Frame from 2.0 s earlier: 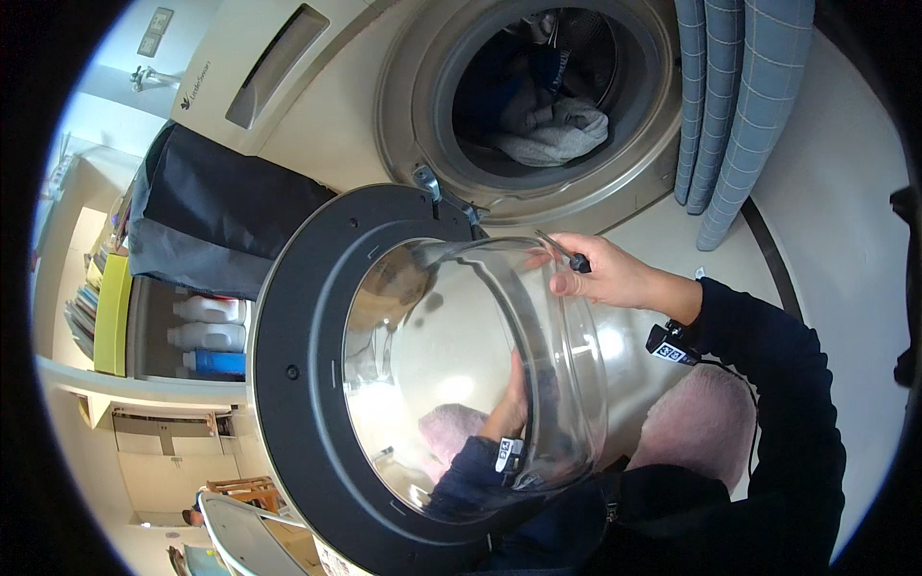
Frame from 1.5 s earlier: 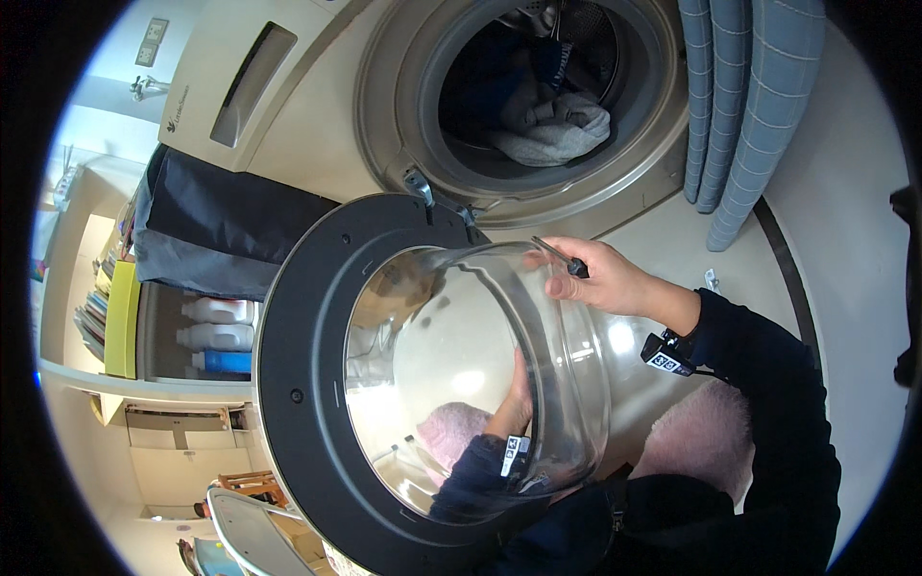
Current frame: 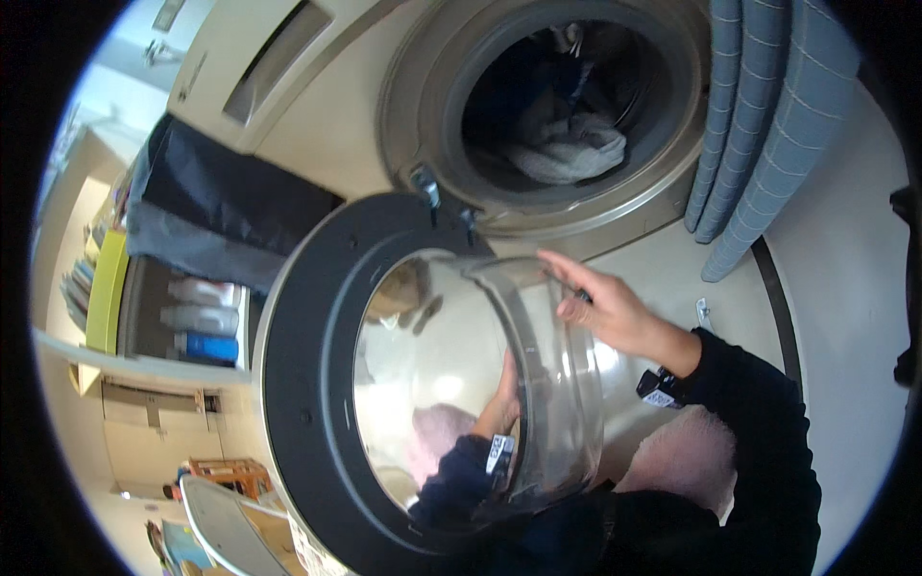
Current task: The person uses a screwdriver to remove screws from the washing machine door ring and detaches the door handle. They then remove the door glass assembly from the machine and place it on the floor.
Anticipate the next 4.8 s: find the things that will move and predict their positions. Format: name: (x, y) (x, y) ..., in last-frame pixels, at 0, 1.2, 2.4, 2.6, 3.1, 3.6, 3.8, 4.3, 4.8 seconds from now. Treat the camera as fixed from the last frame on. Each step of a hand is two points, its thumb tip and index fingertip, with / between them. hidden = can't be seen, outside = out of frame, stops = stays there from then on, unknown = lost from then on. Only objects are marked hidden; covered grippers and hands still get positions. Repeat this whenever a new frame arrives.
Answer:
washing machine door with glass bowl: (425, 383) (430, 389) (399, 385) stops
black-handled screwdriver: (578, 291) (681, 249) (693, 371) (689, 365) (689, 363) (688, 364) (689, 364) (695, 356) (694, 342)
left hand: (509, 338)/(544, 362) (507, 343)/(542, 357) (500, 347)/(533, 362) (495, 344)/(535, 362) (519, 354)/(536, 362) (498, 345)/(535, 364) (504, 346)/(536, 363) (497, 344)/(536, 363) (495, 346)/(534, 364)
right hand: (555, 310)/(547, 251) (666, 257)/(665, 242) (692, 377)/(697, 373) (686, 372)/(690, 367) (686, 370)/(691, 366) (685, 371)/(690, 365) (685, 369)/(690, 364) (691, 360)/(696, 357) (694, 347)/(698, 346)

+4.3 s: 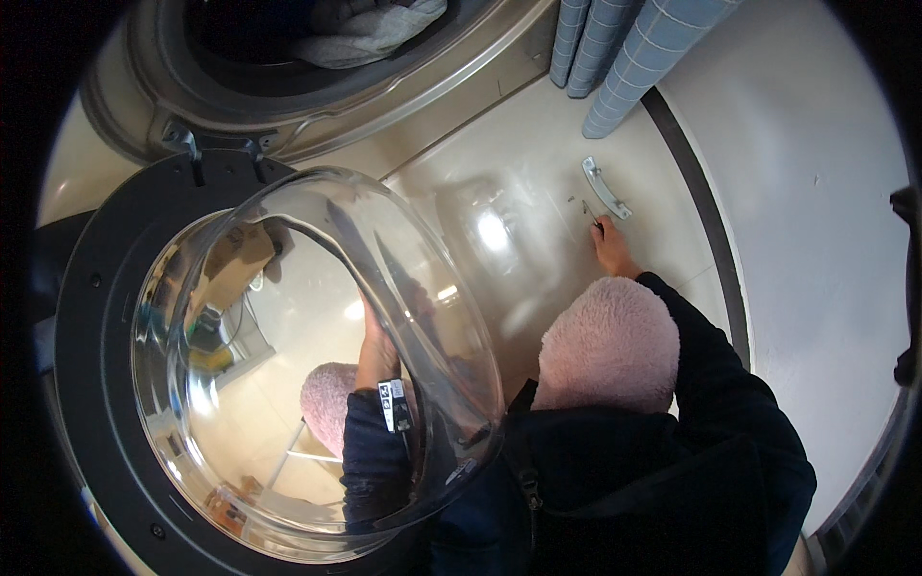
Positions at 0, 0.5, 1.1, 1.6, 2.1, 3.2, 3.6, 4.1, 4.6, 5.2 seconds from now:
black-handled screwdriver: (595, 220) (590, 206) (590, 206) (591, 204) (588, 201) (589, 204) (590, 208) (591, 211) (588, 213) (582, 213)
right hand: (592, 226)/(596, 222) (591, 212)/(596, 209) (592, 213)/(595, 210) (594, 209)/(596, 205) (591, 207)/(592, 203) (593, 208)/(593, 204) (594, 213)/(593, 208) (594, 218)/(592, 212) (592, 218)/(590, 212) (583, 220)/(585, 213)

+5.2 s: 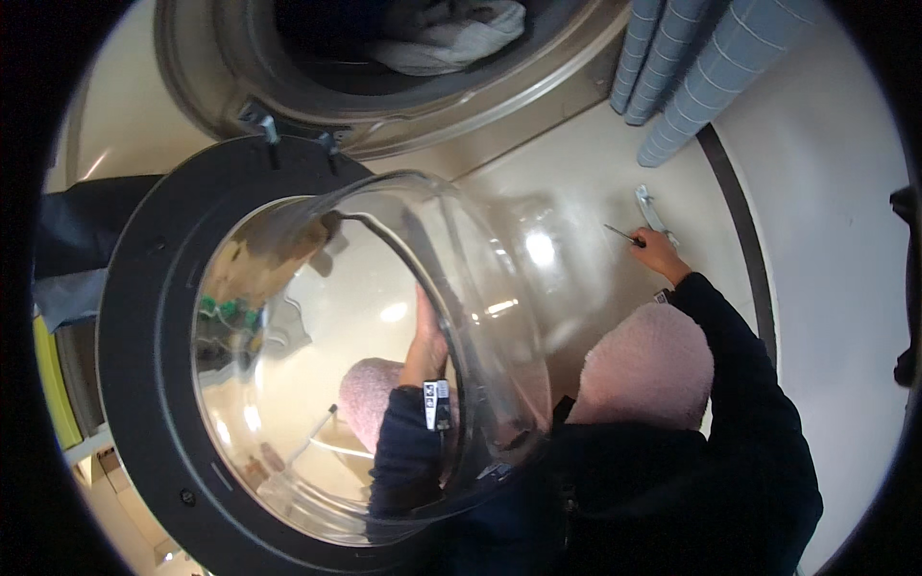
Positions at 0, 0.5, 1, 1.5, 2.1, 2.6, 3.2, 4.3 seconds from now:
washing machine door with glass bowl: (320, 360) (316, 359) (317, 356) (355, 338) (373, 330) (399, 312) (417, 306) (427, 302)
black-handled screwdriver: (631, 239) (618, 232) (592, 209) (572, 210) (396, 90) (301, 80) (299, 84) (291, 97)
left hand: (416, 278)/(455, 280) (411, 278)/(458, 283) (419, 274)/(459, 286) (420, 267)/(461, 280) (414, 270)/(458, 280) (430, 257)/(472, 269) (468, 299)/(443, 264) (431, 303)/(459, 291)
right hand: (631, 246)/(634, 239) (617, 239)/(618, 237) (591, 220)/(598, 213) (578, 220)/(582, 214) (381, 115)/(375, 99) (290, 107)/(290, 101) (285, 105)/(284, 91) (284, 111)/(290, 88)

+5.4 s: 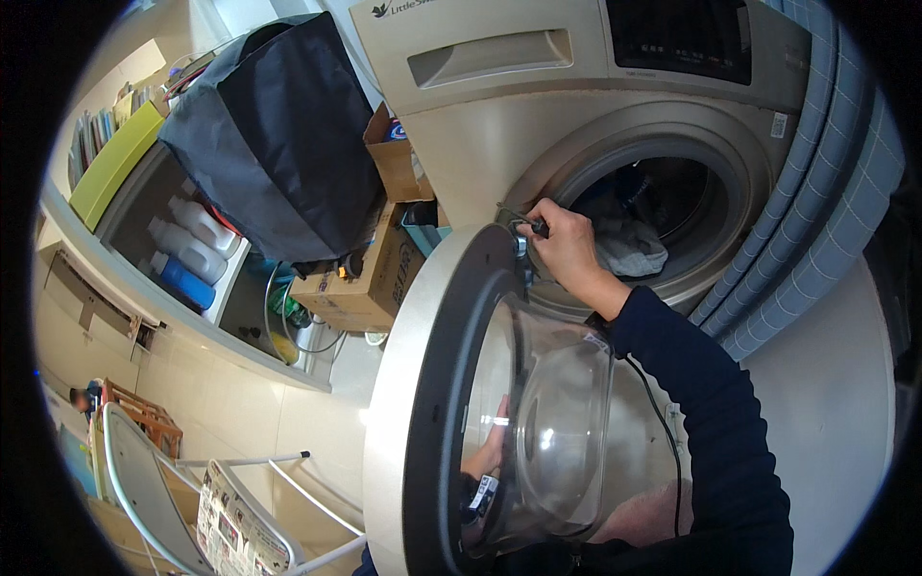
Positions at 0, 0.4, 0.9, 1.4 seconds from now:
washing machine door with glass bowl: (475, 413) (476, 415) (453, 410) (442, 408)
left hand: (501, 401)/(522, 409) (510, 398)/(529, 409) (517, 407)/(534, 429) (513, 408)/(531, 432)

